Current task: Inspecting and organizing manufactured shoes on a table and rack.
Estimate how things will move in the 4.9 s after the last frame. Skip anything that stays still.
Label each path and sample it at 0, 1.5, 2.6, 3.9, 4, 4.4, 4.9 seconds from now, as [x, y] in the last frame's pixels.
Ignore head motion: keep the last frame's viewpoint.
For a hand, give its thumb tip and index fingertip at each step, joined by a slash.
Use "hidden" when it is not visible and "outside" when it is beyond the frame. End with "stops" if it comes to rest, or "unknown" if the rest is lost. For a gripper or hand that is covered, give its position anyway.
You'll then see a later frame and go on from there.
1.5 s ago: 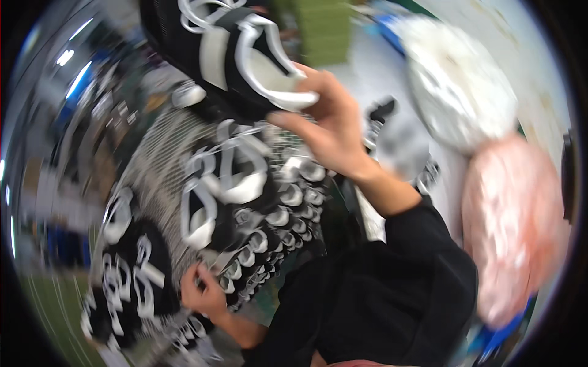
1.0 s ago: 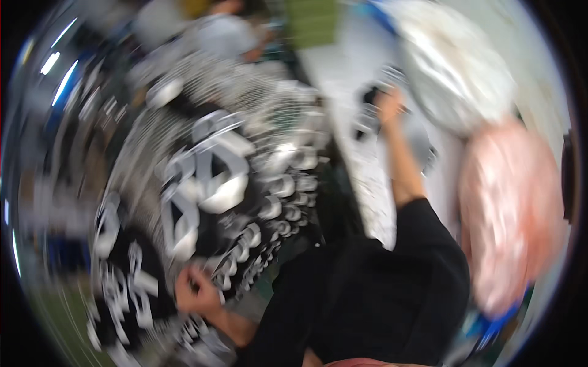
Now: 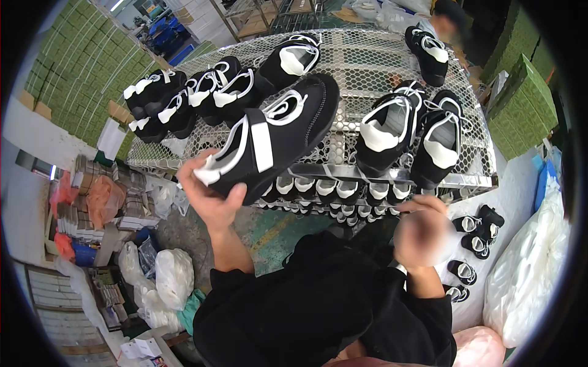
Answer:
black shoe with white trim: [271, 138] [426, 266] [443, 312] stops
black shoe with white trim: [289, 61] [289, 61] [300, 79] [318, 118] [316, 121] [507, 267] [469, 227]
left hand: [243, 183]/[198, 159] [358, 275]/[380, 264] [286, 158]/[268, 149] [265, 215]/[239, 193] [282, 212]/[257, 199] [210, 124]/[184, 107] [256, 120]/[237, 101]
right hand: [404, 218]/[419, 205] [408, 270]/[418, 264] [444, 266]/[453, 266] [284, 218]/[346, 151] [277, 219]/[353, 150] [487, 271]/[484, 254] [513, 237]/[515, 230]

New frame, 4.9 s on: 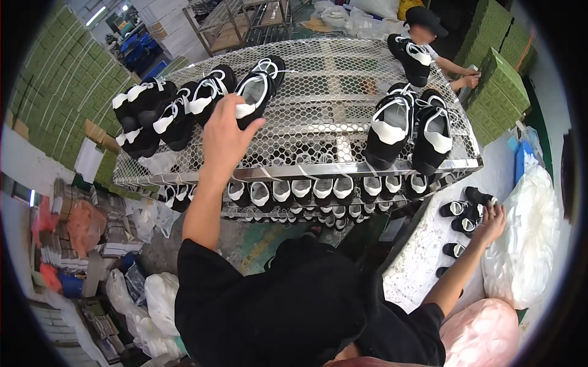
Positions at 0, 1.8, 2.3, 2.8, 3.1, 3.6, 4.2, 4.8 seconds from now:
black shoe with white trim: [257, 90] [487, 186] [485, 181] [479, 168] [479, 168] [479, 168] hidden hidden
black shoe with white trim: [211, 92] [211, 92] [227, 86] [302, 136] [312, 131] [323, 108] [314, 130] [314, 130]
black shoe with white trim: [152, 98] [152, 98] [152, 98] [152, 98] [152, 98] [152, 98] [142, 97] [179, 82]
left hand: [262, 122]/[242, 103] [204, 114]/[176, 97] [235, 122]/[209, 110] [259, 200]/[224, 162] [278, 199]/[238, 168] [327, 152]/[303, 128] [150, 94]/[126, 86] [193, 134]/[148, 137]
right hand: [501, 210]/[502, 204] [502, 195]/[495, 188] [452, 197]/[465, 186] [352, 161]/[369, 122] [335, 166]/[357, 128] [445, 139]/[454, 131] [329, 54]/[320, 31] [277, 125]/[264, 82]

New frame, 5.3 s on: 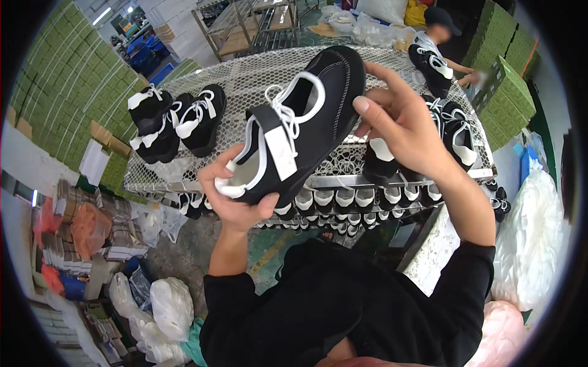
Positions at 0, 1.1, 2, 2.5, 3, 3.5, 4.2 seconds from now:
black shoe with white trim: [292, 128] [326, 126] stops
black shoe with white trim: [202, 119] [200, 118] [242, 125] [278, 128] [262, 133] stops
black shoe with white trim: [150, 107] [150, 107] [150, 107] [150, 107] [148, 91] [202, 108] [307, 119]
left hand: [277, 196]/[224, 170] [210, 127]/[172, 115] [249, 186]/[189, 165] [264, 160]/[225, 114] [156, 108]/[130, 106] [204, 146]/[159, 131] [173, 145]/[152, 134]
right hand: [357, 105]/[359, 73] [391, 120]/[399, 75] [350, 124]/[348, 83] [362, 129]/[360, 88] [364, 137]/[363, 99] unknown

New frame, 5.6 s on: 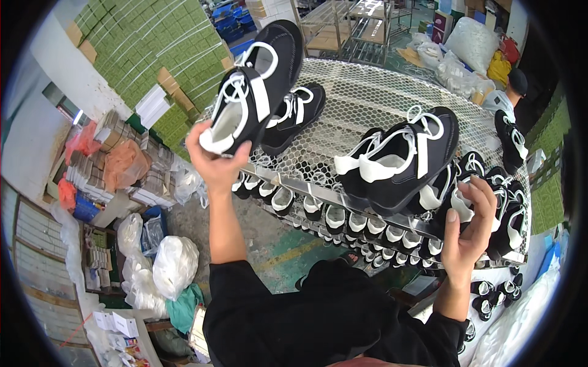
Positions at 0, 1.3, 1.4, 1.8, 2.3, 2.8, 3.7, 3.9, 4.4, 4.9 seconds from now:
black shoe with white trim: hidden [484, 307] [484, 307] [484, 307] [484, 307] [484, 307] [484, 307] [484, 307] [485, 310] [477, 321]
black shoe with white trim: [253, 89] [488, 322] [487, 323] [490, 317] outside outside outside stops
black shoe with white trim: hidden [485, 292] [485, 292] [485, 292] [485, 292] [485, 292] [485, 292] [485, 292] [485, 292] [486, 273]
left hand: [248, 143]/[203, 121] [454, 332]/[476, 262] [460, 333]/[482, 272] [454, 322]/[476, 298] [443, 323]/[448, 319] [458, 334]/[467, 330] [458, 333]/[464, 330] [467, 331]/[472, 329] [486, 295]/[499, 290] [478, 263]/[477, 261]
right hand: [455, 211]/[472, 186] [480, 335]/[498, 316] [480, 339]/[494, 321] [471, 324]/[477, 319] outside outside [439, 344]/[437, 349] [438, 347]/[437, 353] [479, 307]/[488, 308] [475, 310]/[487, 311]

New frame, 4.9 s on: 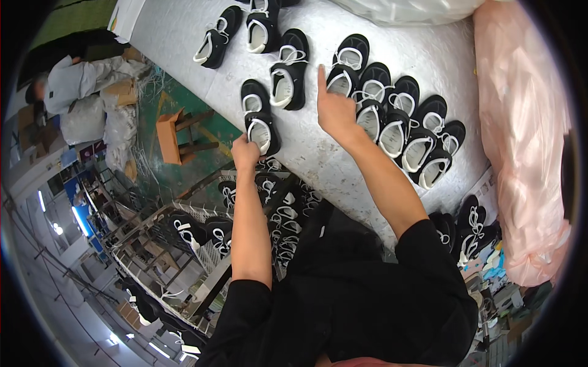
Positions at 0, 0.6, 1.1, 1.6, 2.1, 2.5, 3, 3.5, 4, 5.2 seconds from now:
black shoe with white trim: [347, 66] [338, 77] [332, 78] [339, 77] stops
black shoe with white trim: [289, 69] [303, 76] [302, 70] [310, 72] stops
black shoe with white trim: [258, 115] [274, 89] [289, 82] [289, 82] [289, 82] [285, 81] [293, 72] [293, 72] [293, 72] [242, 87]
black shoe with white trim: [262, 25] [262, 25] [254, 20] [230, 83] [227, 103] [230, 105] [230, 105] [230, 105] [230, 105] [219, 98]
left hand: [252, 145]/[253, 132] [262, 105]/[255, 93] [253, 48]/[241, 45] [238, 110]/[229, 111] [237, 121]/[226, 120] [285, 114]/[274, 98] [303, 118]/[300, 91] [382, 163]/[391, 148] [382, 155]/[393, 150] [261, 117]/[237, 112]
right hand: [324, 110]/[321, 70] [309, 118]/[308, 112] [276, 113]/[301, 110] [289, 99]/[316, 83] [315, 113]/[312, 99] [325, 127]/[323, 104] [399, 173]/[412, 153] [401, 173]/[410, 166] [402, 172]/[417, 159] [387, 160]/[397, 143]

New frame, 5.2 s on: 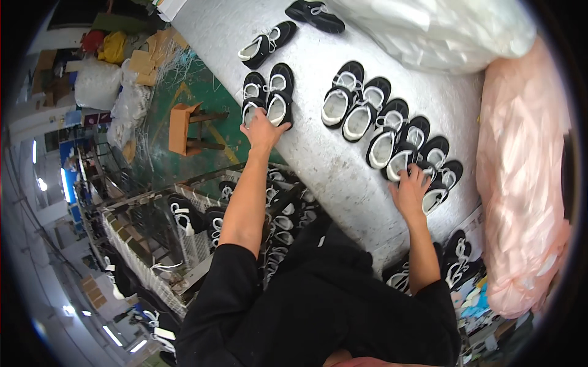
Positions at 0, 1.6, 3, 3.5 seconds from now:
black shoe with white trim: [315, 16] [329, 36] hidden hidden
black shoe with white trim: [267, 44] [242, 103] hidden hidden
black shoe with white trim: [279, 94] [303, 115] hidden hidden
black shoe with white trim: [254, 97] [271, 118] hidden hidden
left hand: [287, 125]/[266, 116] [245, 122]/[242, 120] [320, 253]/[321, 249] [278, 294]/[276, 290]
right hand: [392, 184]/[403, 172] [289, 49]/[303, 42] [250, 227]/[237, 202] [220, 219]/[219, 200]

